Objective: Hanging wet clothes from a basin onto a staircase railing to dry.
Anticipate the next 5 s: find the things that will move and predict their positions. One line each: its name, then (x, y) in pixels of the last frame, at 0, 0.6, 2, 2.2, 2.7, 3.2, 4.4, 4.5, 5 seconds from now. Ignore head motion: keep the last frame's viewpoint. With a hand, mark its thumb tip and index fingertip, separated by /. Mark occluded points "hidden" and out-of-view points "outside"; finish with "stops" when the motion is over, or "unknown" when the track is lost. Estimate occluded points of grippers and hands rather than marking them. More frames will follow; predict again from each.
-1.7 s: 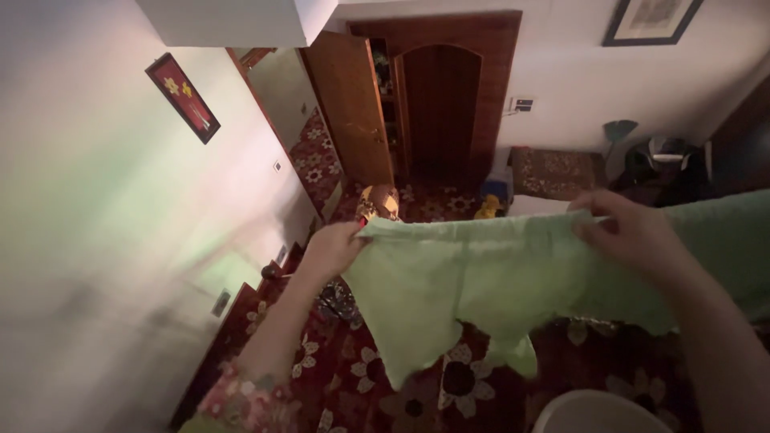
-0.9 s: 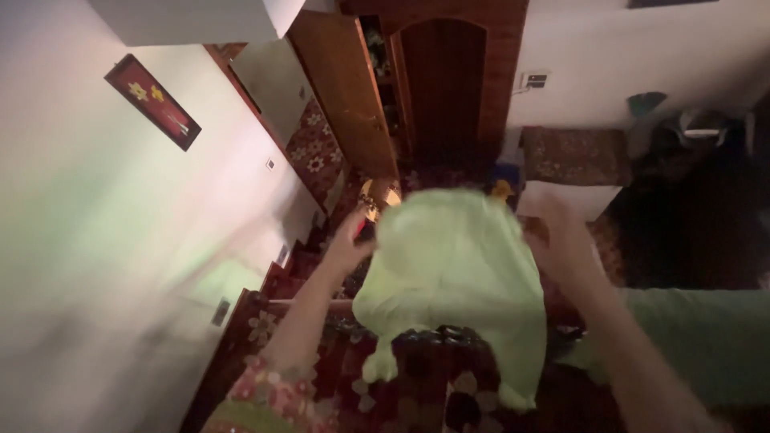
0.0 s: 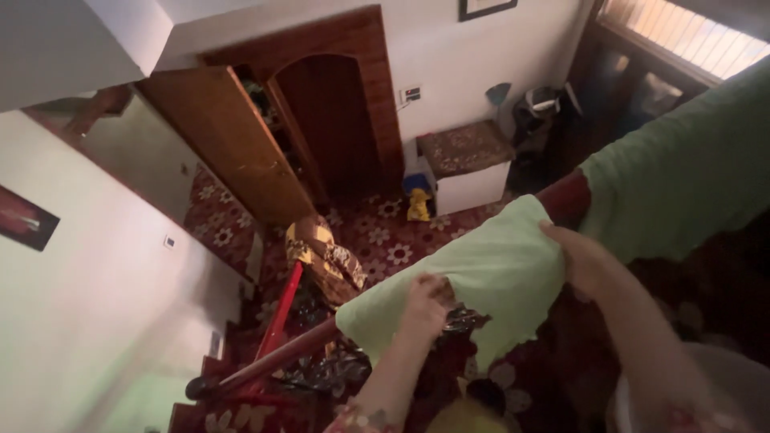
pale green trousers: (469, 277) (499, 249) (494, 283) (487, 281) (519, 263) (500, 276) (493, 279) (486, 278) (442, 300)
left hand: (439, 279)/(433, 277) (396, 262)/(383, 258) (379, 321)/(361, 334) (374, 325)/(374, 329) (358, 337)/(356, 333) (373, 346)/(372, 350) (403, 420)/(405, 398) outside/(393, 414) outside
right hand: (549, 221)/(534, 226) (586, 167)/(588, 162) (455, 266)/(468, 270) (471, 242)/(480, 246) (465, 241)/(475, 239) (421, 330)/(425, 324) (466, 405)/(466, 377) (467, 399)/(473, 376) (469, 431)/(472, 425)

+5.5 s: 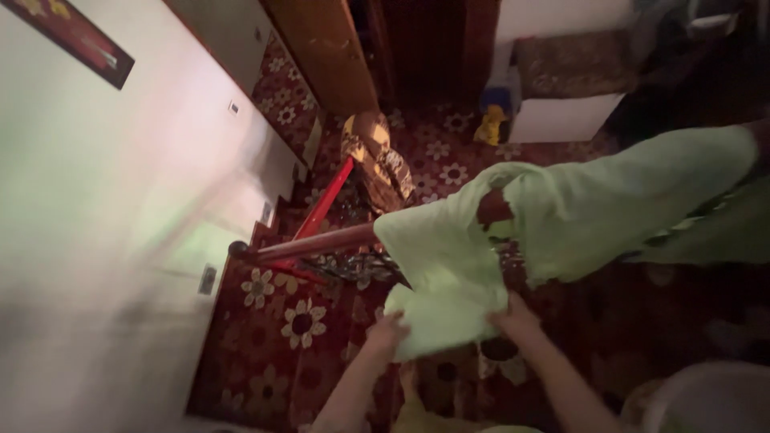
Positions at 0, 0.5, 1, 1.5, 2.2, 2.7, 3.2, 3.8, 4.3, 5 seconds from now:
pale green trousers: (517, 216) (554, 198) (578, 189) (576, 224) (627, 227) (587, 214) (608, 209) (614, 200) stops
left hand: (409, 322)/(406, 307) (464, 195)/(467, 171) (521, 150)/(528, 149) (538, 203)/(533, 216) (563, 239)/(561, 198) (510, 224)/(516, 170) (601, 193)/(636, 144) (717, 368)/(760, 323) outside/(694, 412) (667, 416)/(676, 361)
right hand: (490, 310)/(497, 292) (631, 175)/(641, 173) (727, 124)/(729, 132) (693, 167)/(698, 161) (764, 241)/outside (666, 268)/(689, 265) (699, 319)/(698, 312) (686, 384)/(679, 380) outside outside

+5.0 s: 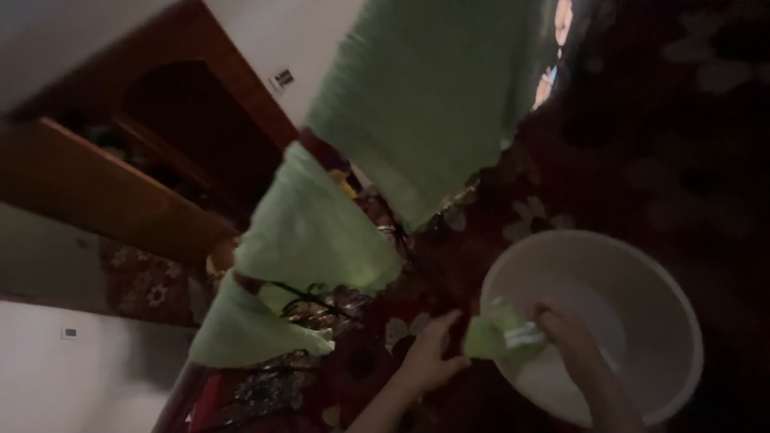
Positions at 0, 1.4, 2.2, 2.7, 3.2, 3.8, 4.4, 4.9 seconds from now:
small lime-green garment: (503, 337) outside outside outside outside (108, 418) (177, 396) (179, 383)
left hand: (470, 359)/(457, 313) outside outside outside outside (114, 413)/(115, 415) (209, 404)/(205, 384) (172, 423)/(168, 410)
right hand: (542, 306)/(539, 318) (189, 372)/(198, 344) (146, 377)/(158, 358) (165, 374)/(170, 360) (151, 392)/(157, 386) (198, 360)/(207, 353) (211, 362)/(216, 341) unknown

